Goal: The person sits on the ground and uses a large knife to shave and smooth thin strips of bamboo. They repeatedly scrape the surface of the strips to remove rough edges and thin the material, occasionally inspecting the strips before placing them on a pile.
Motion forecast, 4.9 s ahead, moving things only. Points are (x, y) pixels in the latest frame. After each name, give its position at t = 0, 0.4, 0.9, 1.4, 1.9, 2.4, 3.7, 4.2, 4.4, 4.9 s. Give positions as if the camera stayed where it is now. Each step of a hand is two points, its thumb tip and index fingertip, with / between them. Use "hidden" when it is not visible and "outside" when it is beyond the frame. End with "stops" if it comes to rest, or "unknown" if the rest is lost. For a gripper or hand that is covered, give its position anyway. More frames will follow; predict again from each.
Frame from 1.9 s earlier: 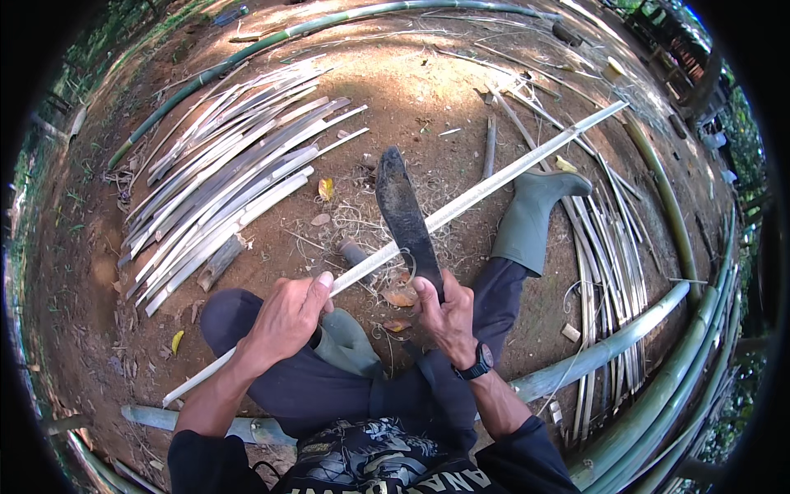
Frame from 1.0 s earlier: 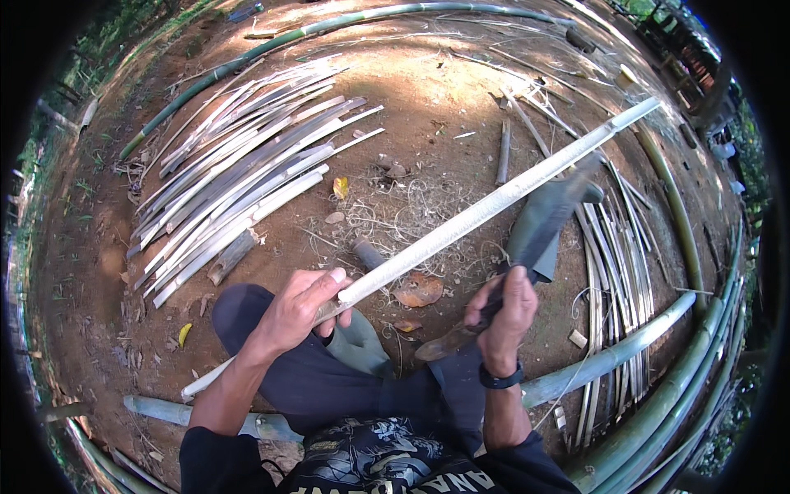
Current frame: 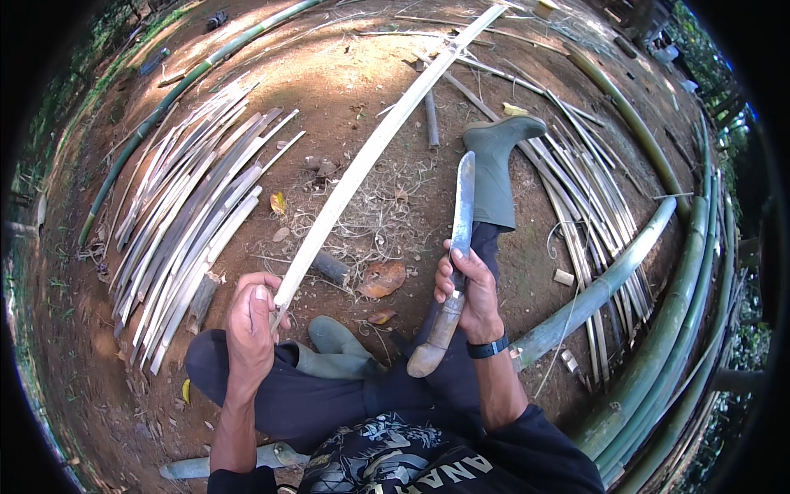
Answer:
long thin bamboo strip: (354, 177) (330, 174) (352, 221) (353, 219) (355, 209) (355, 219) (394, 204) (345, 192) (333, 193) (361, 212)
large knife with wooden handle: (458, 259) (448, 256) (410, 226) (331, 293) (345, 258) (395, 193) (521, 139) (501, 162) (507, 157) (499, 138)
left hand: (258, 287)/(272, 306) (269, 286)/(274, 287) (320, 308)/(323, 306) (337, 319)/(338, 302) (337, 301)/(338, 280) (334, 314)/(338, 295) (328, 341)/(332, 319) (283, 320)/(282, 309) (269, 327)/(254, 313) (255, 344)/(272, 318)
right hand: (460, 249)/(448, 243) (451, 249)/(437, 230) (411, 251)/(429, 265) (354, 310)/(389, 285) (360, 286)/(396, 269) (389, 234)/(422, 236) (521, 154)/(519, 175) (500, 181)/(487, 184) (507, 178)/(491, 193) (495, 148)/(487, 173)

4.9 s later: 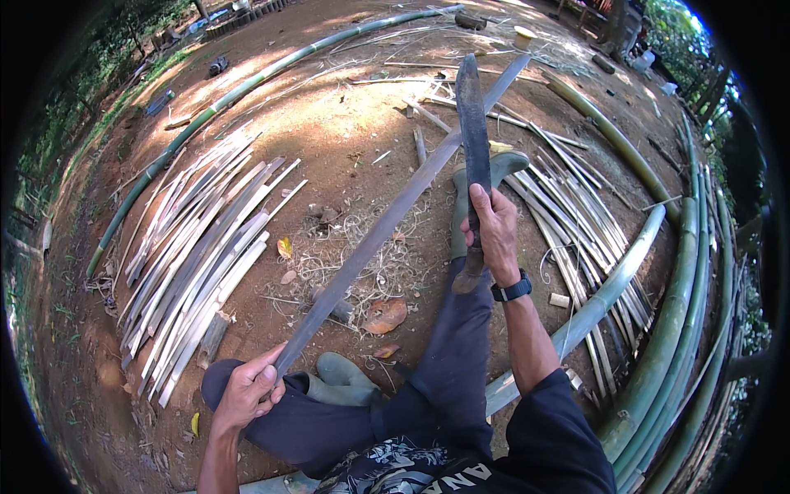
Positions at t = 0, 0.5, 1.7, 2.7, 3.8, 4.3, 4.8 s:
long thin bamboo strip: (364, 251) (371, 251) hidden (389, 258) (361, 262) (373, 273) (372, 267)
large knife with wooden handle: (479, 177) (446, 201) (382, 278) (429, 227) (475, 195) (459, 201) (396, 257)
right hand: (476, 186)/(471, 210) (446, 216)/(451, 235) (398, 302)/(421, 308) (404, 238)/(411, 240) (474, 204)/(471, 227) (454, 211)/(454, 235) (406, 285)/(425, 288)

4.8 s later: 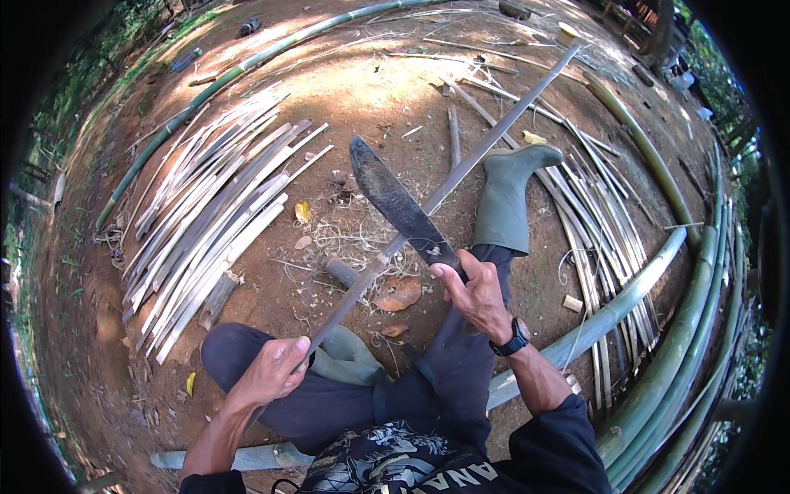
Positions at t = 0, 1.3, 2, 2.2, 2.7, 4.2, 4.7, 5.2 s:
long thin bamboo strip: (397, 243) (408, 239) (398, 229) (384, 222) (385, 238) (399, 246) (401, 245) (405, 236)
large knife with wooden handle: (423, 236) (379, 294) (485, 225) (485, 221) (471, 197) (443, 229) (433, 239) (383, 286)
left hand: (303, 337)/(298, 373) (322, 326)/(314, 361) (310, 335)/(312, 342) (299, 330)/(296, 329) (298, 339)/(302, 359) (308, 326)/(309, 354) (311, 320)/(314, 352) (323, 313)/(326, 343)
right hand: (431, 267)/(449, 273) (403, 320)/(424, 318) (483, 238)/(476, 257) (483, 234)/(477, 253) (472, 211)/(470, 234) (441, 258)/(446, 270) (433, 267)/(435, 282) (400, 312)/(418, 312)

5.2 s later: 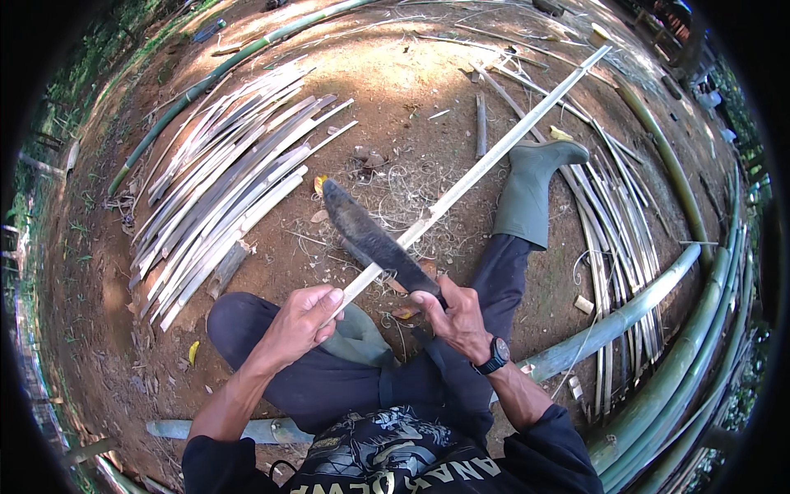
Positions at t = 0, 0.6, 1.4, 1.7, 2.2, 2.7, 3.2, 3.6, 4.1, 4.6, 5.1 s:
long thin bamboo strip: (430, 217) (427, 218) (420, 228) (424, 223) (444, 229) (476, 254) (443, 235) (388, 222) (385, 217) (390, 207) (392, 221)
large knife with wooden handle: (401, 267) (504, 217) (478, 194) (486, 189) (520, 197) (559, 258) (516, 242) (463, 215) (437, 224) (482, 193) (427, 230)
left hand: (338, 290)/(338, 321) (345, 305)/(342, 317) (352, 328)/(349, 329) (330, 351)/(328, 350) (304, 326)/(298, 351) (329, 310)/(315, 326) (293, 314)/(281, 328) (251, 329)/(246, 347) (252, 323)/(248, 343) (259, 317)/(254, 337) (258, 317)/(253, 331)
right hand: (417, 295)/(434, 296) (484, 229)/(479, 236) (450, 203)/(456, 206) (458, 196)/(463, 197) (498, 203)/(499, 210) (556, 264)/(545, 277) (513, 254)/(507, 267) (456, 232)/(451, 248) (438, 240)/(441, 259) (474, 201)/(467, 221) (432, 252)/(451, 265)

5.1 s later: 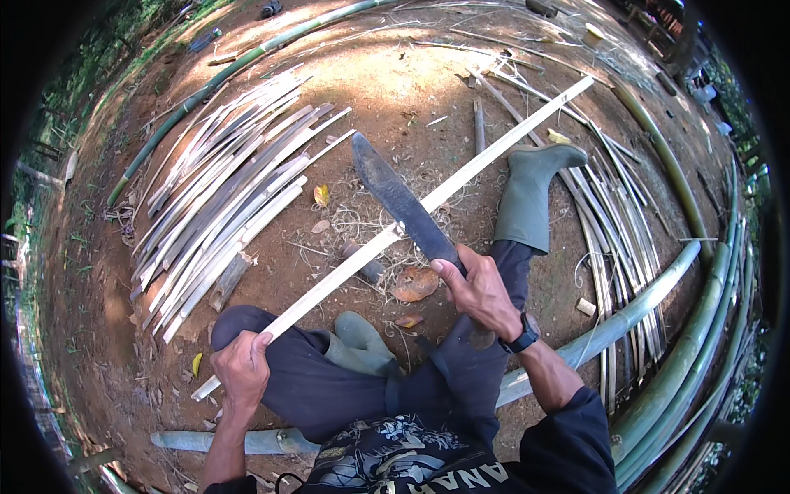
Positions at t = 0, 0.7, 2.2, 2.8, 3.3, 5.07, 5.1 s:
long thin bamboo strip: (395, 232) (394, 222) (393, 205) (395, 203) (392, 201) (409, 203) (416, 194)
large knife with wooden handle: (431, 240) (441, 225) (473, 205) (398, 248) (427, 222) (404, 241) (413, 227)
left hand: (264, 331)/(260, 345) (265, 328)/(260, 346) (267, 327)/(265, 352) (274, 326)/(271, 347) (273, 326)/(271, 350) (293, 319)/(286, 336) (293, 320)/(286, 337)
right hand: (436, 262)/(455, 274) (445, 241)/(455, 255) (470, 219)/(465, 236) (405, 274)/(427, 283) (415, 248)/(421, 268) (399, 268)/(415, 283) (405, 257)/(419, 275)

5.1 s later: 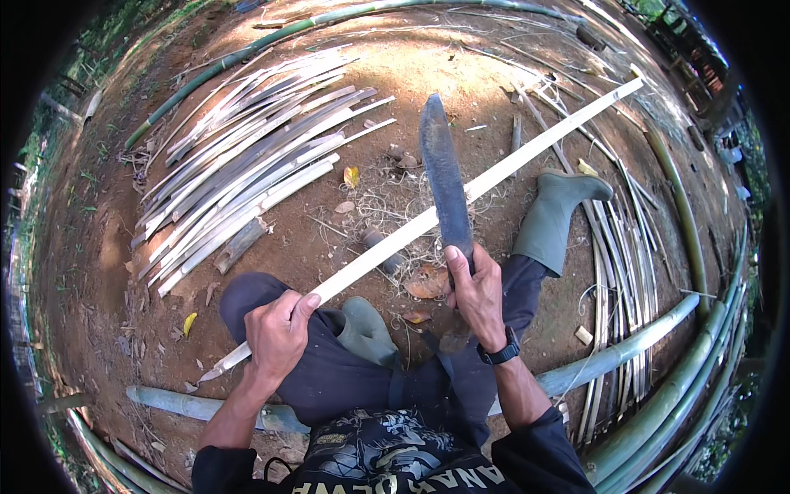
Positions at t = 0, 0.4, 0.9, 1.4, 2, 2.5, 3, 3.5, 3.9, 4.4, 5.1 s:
long thin bamboo strip: (465, 194) (448, 202) (460, 197) (466, 195) (469, 182) (466, 193) (476, 180) (474, 181) (475, 178) (465, 182) (466, 196)
large knife with wooden handle: (454, 225) (473, 213) (431, 249) (459, 231) (447, 233) (441, 241) (422, 247) (421, 245) (453, 230) (500, 200) (500, 200)
left hand: (316, 294)/(303, 312) (310, 293)/(300, 313) (318, 296)/(305, 319) (320, 296)/(311, 332) (320, 289)/(311, 314) (321, 292)/(313, 313) (323, 284)/(321, 310) (317, 280)/(324, 311) (319, 284)/(322, 307) (325, 286)/(324, 319) (329, 300)/(318, 336)
right hand: (442, 252)/(449, 273) (468, 236)/(469, 256) (442, 273)/(453, 280) (465, 259)/(467, 270) (451, 261)/(461, 281) (445, 267)/(449, 283) (428, 279)/(436, 288) (423, 276)/(432, 294) (450, 248)/(448, 268) (495, 218)/(486, 238) (496, 221)/(488, 241)

